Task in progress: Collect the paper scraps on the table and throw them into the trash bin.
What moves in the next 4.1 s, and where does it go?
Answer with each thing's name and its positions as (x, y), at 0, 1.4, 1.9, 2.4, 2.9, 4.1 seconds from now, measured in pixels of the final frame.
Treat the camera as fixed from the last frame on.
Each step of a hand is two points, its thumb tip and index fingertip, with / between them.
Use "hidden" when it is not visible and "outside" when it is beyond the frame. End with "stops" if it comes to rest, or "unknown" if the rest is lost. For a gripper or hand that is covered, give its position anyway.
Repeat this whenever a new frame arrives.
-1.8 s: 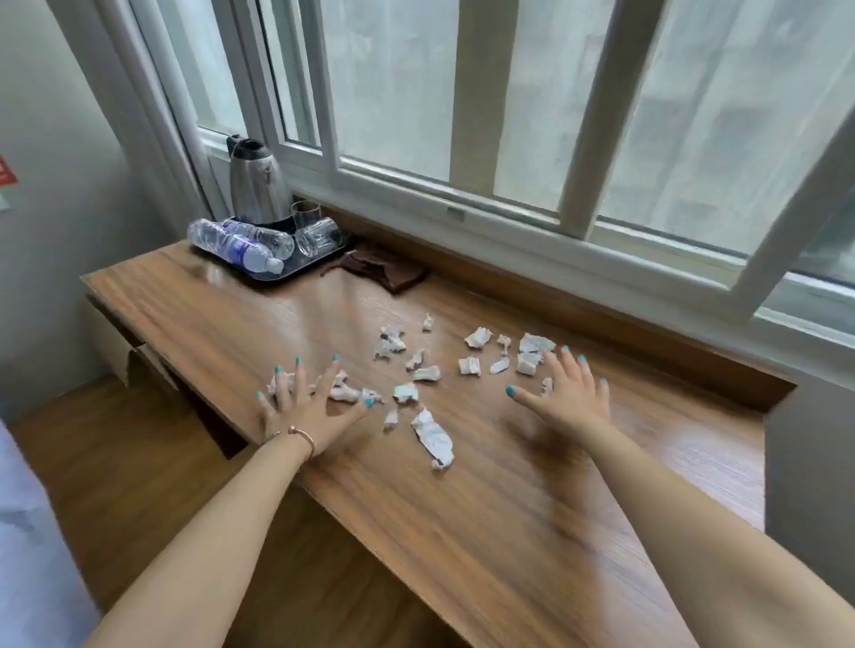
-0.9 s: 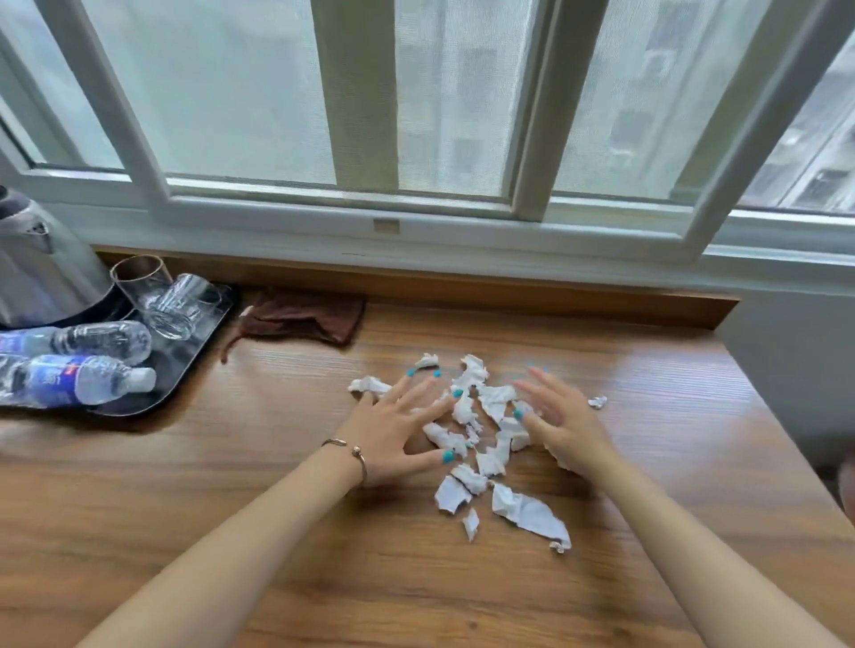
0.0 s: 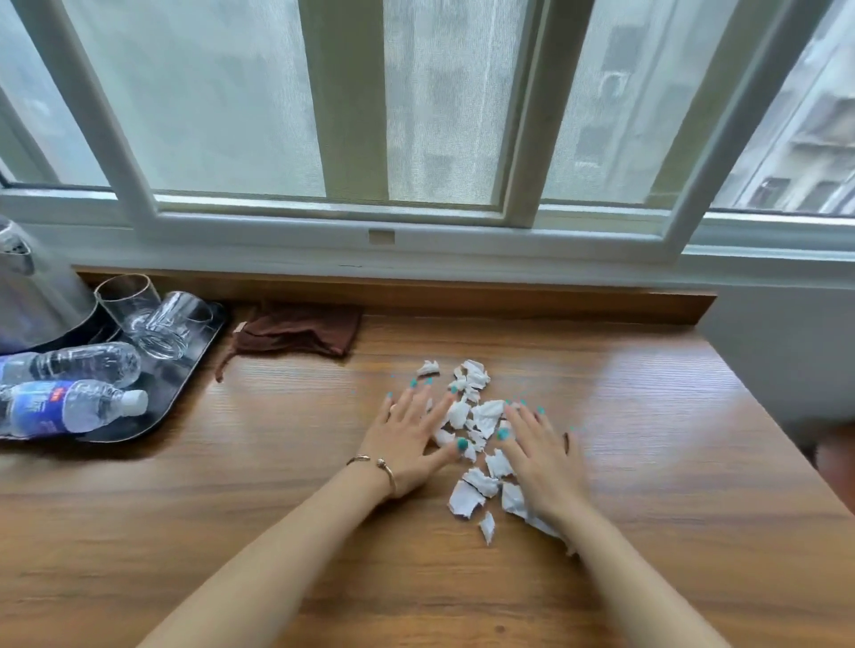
white paper scraps: (478, 444) (484, 474) (509, 492) (504, 486) (503, 494) (458, 475)
left hand: (464, 443)/(456, 391) (509, 528)/(478, 437) (507, 445)/(489, 388) (488, 434)/(497, 392) (521, 489)/(532, 435) (432, 469)/(435, 423)
right hand: (511, 436)/(504, 404) (499, 409)/(482, 385) (505, 591)/(585, 477) (508, 571)/(587, 452) (480, 549)/(554, 446) (425, 519)/(440, 428)

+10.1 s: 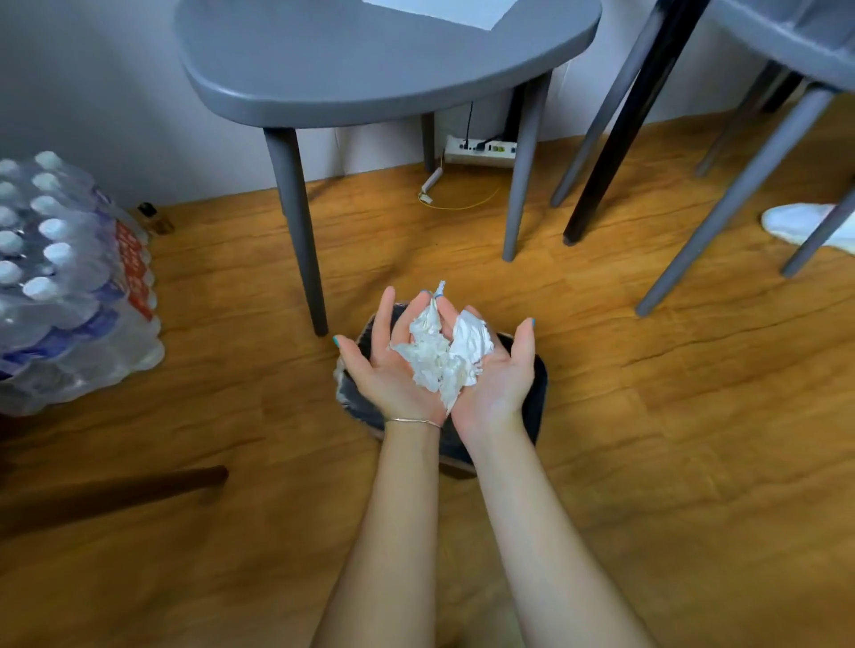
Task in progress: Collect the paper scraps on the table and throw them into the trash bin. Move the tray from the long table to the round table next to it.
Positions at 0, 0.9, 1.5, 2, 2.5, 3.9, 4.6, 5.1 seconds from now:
white paper scraps: (445, 351) (453, 360) (456, 379) (448, 407) (448, 407) (448, 407) (448, 407) hidden
left hand: (350, 324)/(404, 290) (421, 334)/(402, 296) (326, 328)/(387, 283) (333, 326)/(386, 279) (326, 321)/(371, 269) unknown
right hand: (526, 322)/(478, 319) (496, 339)/(481, 321) (566, 324)/(493, 299) (562, 316)/(496, 296) (536, 324)/(495, 319) unknown

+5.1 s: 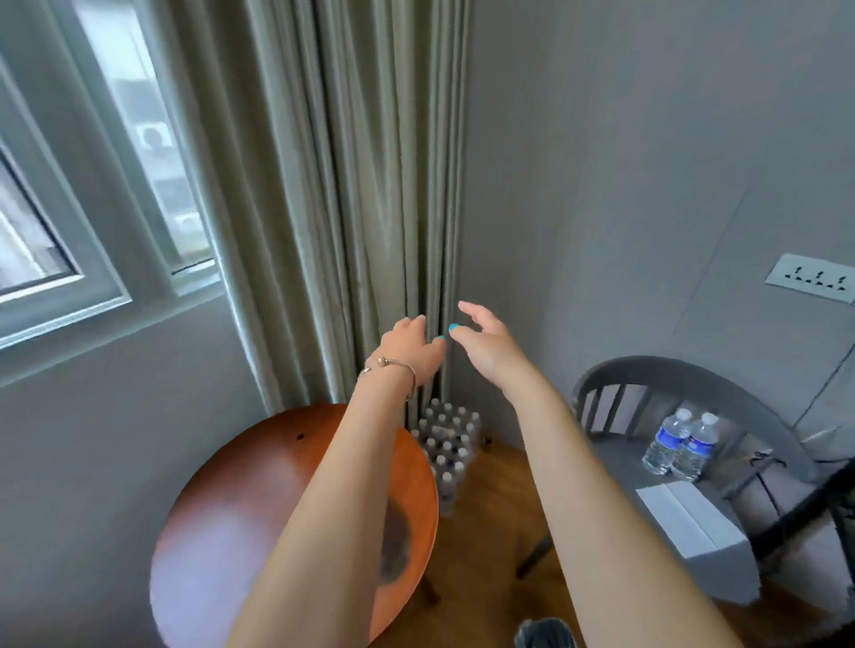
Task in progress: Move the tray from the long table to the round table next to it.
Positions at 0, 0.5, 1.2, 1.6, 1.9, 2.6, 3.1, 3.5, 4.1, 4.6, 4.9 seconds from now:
left hand: (441, 336)/(423, 328) (196, 495)/(171, 477) unknown
right hand: (453, 328)/(456, 302) (195, 443)/(211, 400) unknown

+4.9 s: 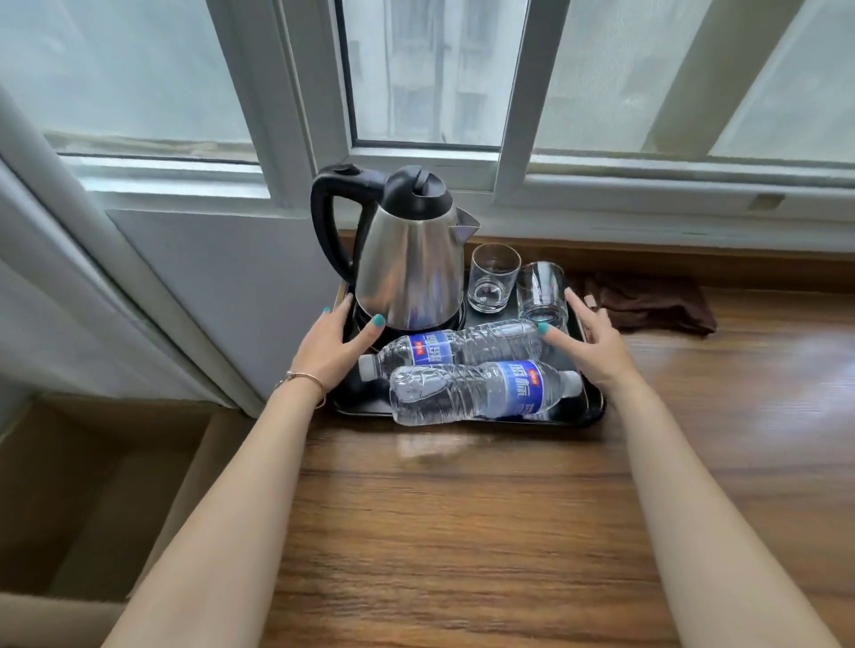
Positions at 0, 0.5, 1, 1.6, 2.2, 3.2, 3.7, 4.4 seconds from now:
black tray with kettle, glasses and water bottles: (465, 347) (462, 349) (462, 353) (461, 350) (495, 346) (828, 438) outside outside
left hand: (382, 317)/(356, 292) (391, 327)/(350, 280) (391, 330)/(357, 281) (390, 327)/(357, 267) (424, 319)/(402, 257) (789, 391)/(752, 300) outside outside
right hand: (536, 328)/(557, 289) (540, 343)/(566, 291) (537, 348)/(558, 293) (535, 347)/(562, 286) (576, 353)/(614, 285) outside outside outside

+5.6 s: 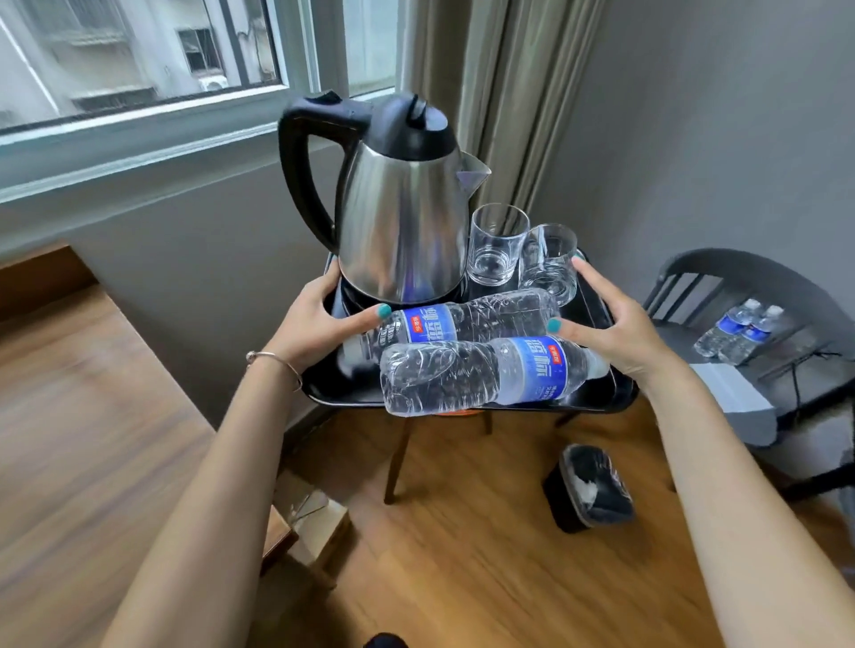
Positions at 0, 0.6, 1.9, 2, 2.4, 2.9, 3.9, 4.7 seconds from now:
black tray with kettle, glasses and water bottles: (465, 323) (475, 260) (456, 304) stops
left hand: (381, 311)/(367, 255) (419, 260)/(403, 215) (420, 303)/(404, 274) (419, 303)/(403, 273) (419, 303)/(403, 273) (420, 303)/(396, 275) (416, 301)/(371, 280) (339, 241)/(308, 225)
right hand: (548, 325)/(569, 258) (530, 269)/(542, 222) (487, 303)/(495, 266) (485, 304)/(494, 268) (489, 304)/(493, 273) (486, 301)/(491, 270) (484, 294)/(488, 256) (371, 219)/(354, 181)

